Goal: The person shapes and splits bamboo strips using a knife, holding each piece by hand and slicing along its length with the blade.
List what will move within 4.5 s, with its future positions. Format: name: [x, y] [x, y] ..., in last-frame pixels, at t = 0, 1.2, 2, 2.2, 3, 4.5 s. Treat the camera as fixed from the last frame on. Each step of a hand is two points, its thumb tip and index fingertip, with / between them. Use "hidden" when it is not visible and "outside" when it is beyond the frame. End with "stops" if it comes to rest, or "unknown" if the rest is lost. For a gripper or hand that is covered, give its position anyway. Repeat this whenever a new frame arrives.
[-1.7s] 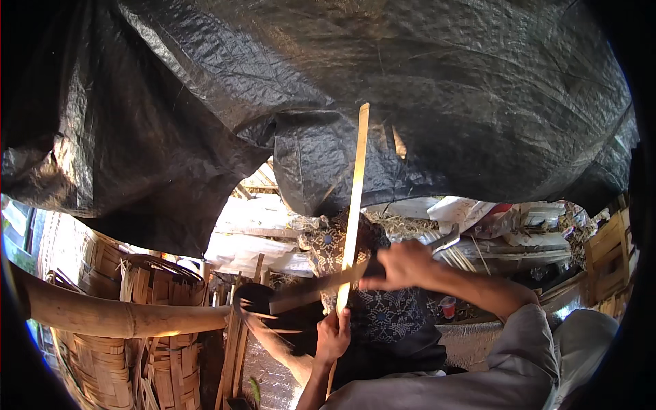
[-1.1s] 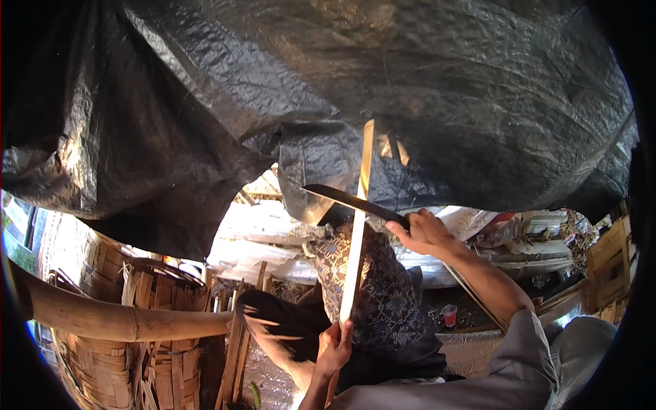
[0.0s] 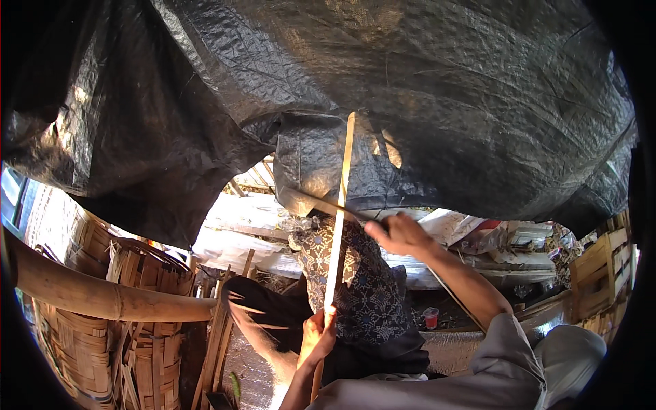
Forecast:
long pale bamboo strip: [335, 256] [336, 257] [359, 250] [363, 253] [361, 251] [360, 233]
large dark-bladed knife: [348, 214] [367, 139] [388, 230] [349, 283] [344, 285] [388, 162]
left hand: [336, 306]/[331, 322] [332, 320]/[332, 334] [338, 293]/[352, 299] [351, 290]/[356, 298] [349, 285]/[355, 298] [347, 295]/[350, 315]
right hand: [367, 229]/[388, 241] [380, 152]/[397, 178] [397, 247]/[403, 256] [368, 294]/[387, 275] [357, 297]/[382, 272] [406, 177]/[416, 204]

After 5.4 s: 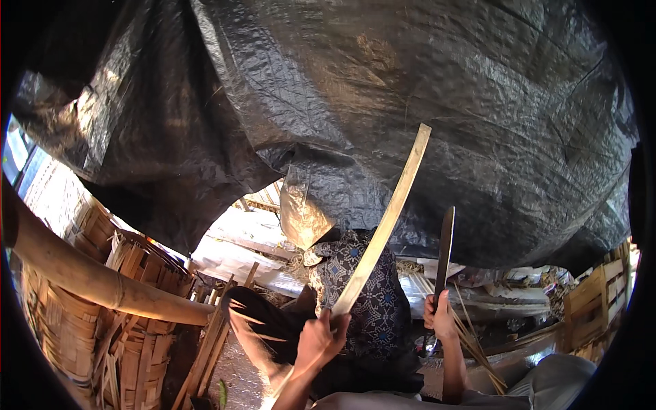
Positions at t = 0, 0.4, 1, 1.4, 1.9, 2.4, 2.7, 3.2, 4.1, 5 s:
long pale bamboo strip: [361, 277] [304, 289] [240, 327] [249, 175] [516, 98] [609, 168] [608, 173] [503, 241] [386, 263] [352, 284]
large dark-bladed knife: [443, 266] [468, 264] [479, 275] [486, 278] [499, 265] [514, 252] [516, 248] [481, 260] [453, 268] [360, 273]
left hand: [346, 320]/[331, 322] [291, 309]/[280, 301] [348, 329]/[349, 331] [463, 307]/[461, 305] [453, 292]/[442, 251] [446, 291]/[445, 285] [447, 272]/[438, 274] [401, 284]/[378, 290] [290, 380]/[292, 390] [332, 340]/[323, 338]
right hand: [446, 289]/[433, 313] [449, 294]/[436, 308] [454, 305]/[448, 292] [457, 308]/[460, 305] [470, 297]/[461, 313] [485, 282]/[458, 292] [499, 274]/[465, 268] [471, 280]/[441, 295] [450, 281]/[425, 298] [372, 306]/[379, 298]

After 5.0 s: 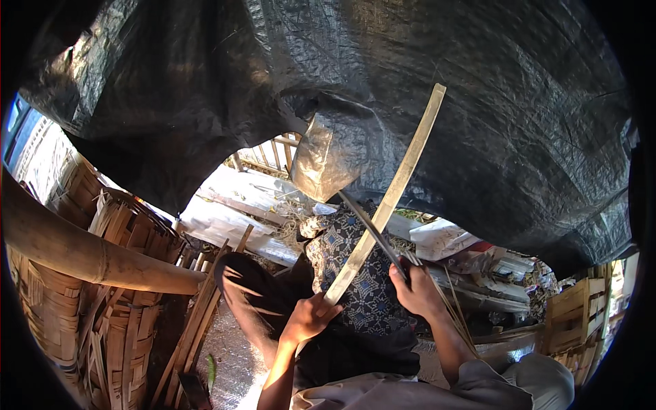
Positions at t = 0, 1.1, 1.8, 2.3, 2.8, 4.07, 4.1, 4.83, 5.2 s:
long pale bamboo strip: [364, 248] [362, 244] [356, 255] [360, 241] [376, 255] [377, 243] [376, 244] [377, 238] [373, 244]
large dark-bladed knife: [377, 236] [349, 269] [385, 213] [358, 256] [382, 225] [363, 265] [371, 244] [367, 246] [374, 228]
left hand: [341, 308]/[330, 307] [333, 286]/[333, 309] [331, 310]/[334, 334] [336, 266]/[354, 284] [363, 286]/[364, 300] [363, 300]/[358, 312] [364, 300]/[358, 313] [359, 302]/[351, 311] [360, 302]/[346, 311]
right hand: [390, 271]/[394, 264] [359, 285]/[382, 267] [390, 231]/[398, 246] [371, 273]/[388, 266] [388, 248]/[411, 248] [379, 282]/[404, 269] [386, 263]/[409, 258] [379, 268]/[399, 262] [386, 250]/[407, 241]

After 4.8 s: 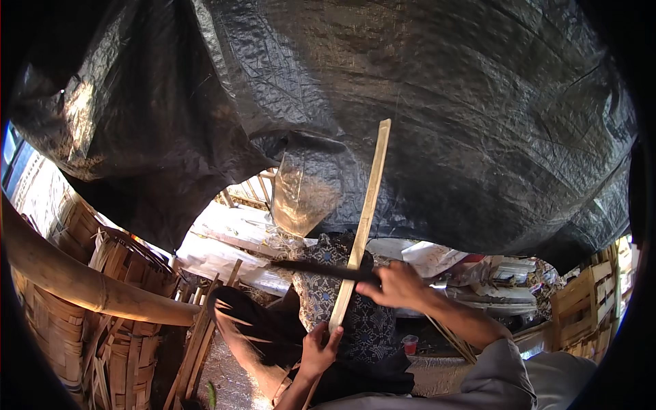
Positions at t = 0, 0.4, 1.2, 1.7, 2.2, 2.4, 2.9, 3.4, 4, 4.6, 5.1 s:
large dark-bladed knife: [343, 274] [349, 256] [352, 264] [359, 236] [360, 231] [349, 291] [346, 283] [339, 299] [364, 212] [342, 282] [357, 230]
right hand: [355, 294]/[379, 286] [362, 276]/[386, 265] [363, 284]/[386, 271] [369, 265]/[390, 256] [374, 251]/[397, 251] [366, 289]/[388, 275] [361, 292]/[383, 276] [356, 300]/[378, 281] [376, 236]/[400, 237] [360, 284]/[382, 268] [377, 244]/[392, 249]

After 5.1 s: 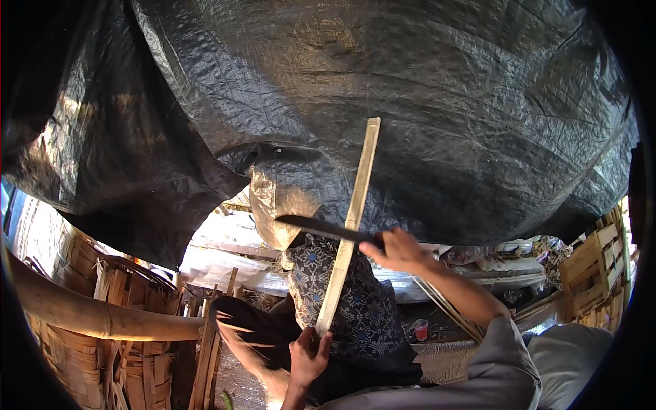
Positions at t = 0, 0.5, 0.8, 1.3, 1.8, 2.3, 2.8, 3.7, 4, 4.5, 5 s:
long pale bamboo strip: [341, 264] [344, 271] [345, 281] [341, 281] [330, 284] [326, 282] [329, 280] [325, 271] stops
large dark-bladed knife: [343, 234] [333, 325] [338, 308] [333, 318] [324, 323] [321, 307] [317, 317] [321, 288] [322, 296] [317, 309] [319, 283]
left hand: [330, 332]/[318, 342] [338, 333]/[336, 335] [335, 345]/[337, 346] [330, 331]/[337, 347] [324, 328]/[331, 344] [322, 326]/[329, 342] [319, 330]/[329, 348] stops
right hand: [364, 247]/[383, 249] [351, 336]/[374, 314] [352, 323]/[372, 305] [346, 331]/[373, 312] [338, 331]/[368, 310] [335, 321]/[362, 300] [331, 331]/[361, 311] [336, 303]/[362, 284] [335, 311]/[365, 292] [335, 312]/[363, 293] [335, 303]/[361, 286]

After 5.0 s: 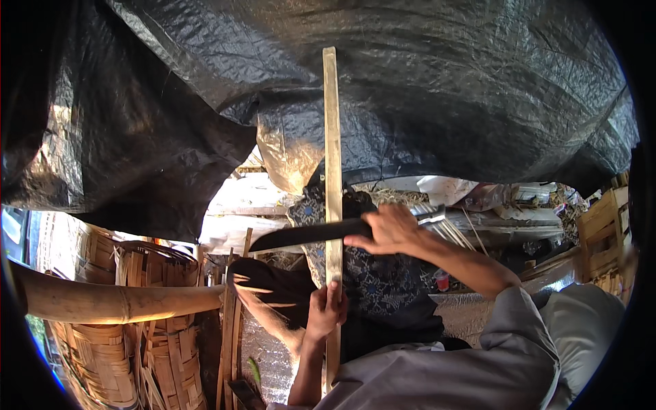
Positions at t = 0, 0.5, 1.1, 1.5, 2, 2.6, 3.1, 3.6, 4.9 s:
long pale bamboo strip: [334, 217] [335, 221] [330, 226] [327, 230] [332, 230] [325, 231] [327, 218] [335, 219] [353, 206]
large dark-bladed knife: [331, 231] [335, 203] [334, 158] [319, 200] [336, 138] [325, 218] [358, 107] [339, 203] [439, 201]
right hand: [349, 250]/[376, 231] [349, 232]/[380, 217] [345, 192]/[377, 192] [341, 211]/[370, 203] [345, 164]/[376, 176] [344, 206]/[370, 193] [376, 124]/[385, 151] [361, 208]/[375, 190] [450, 217]/[438, 250]

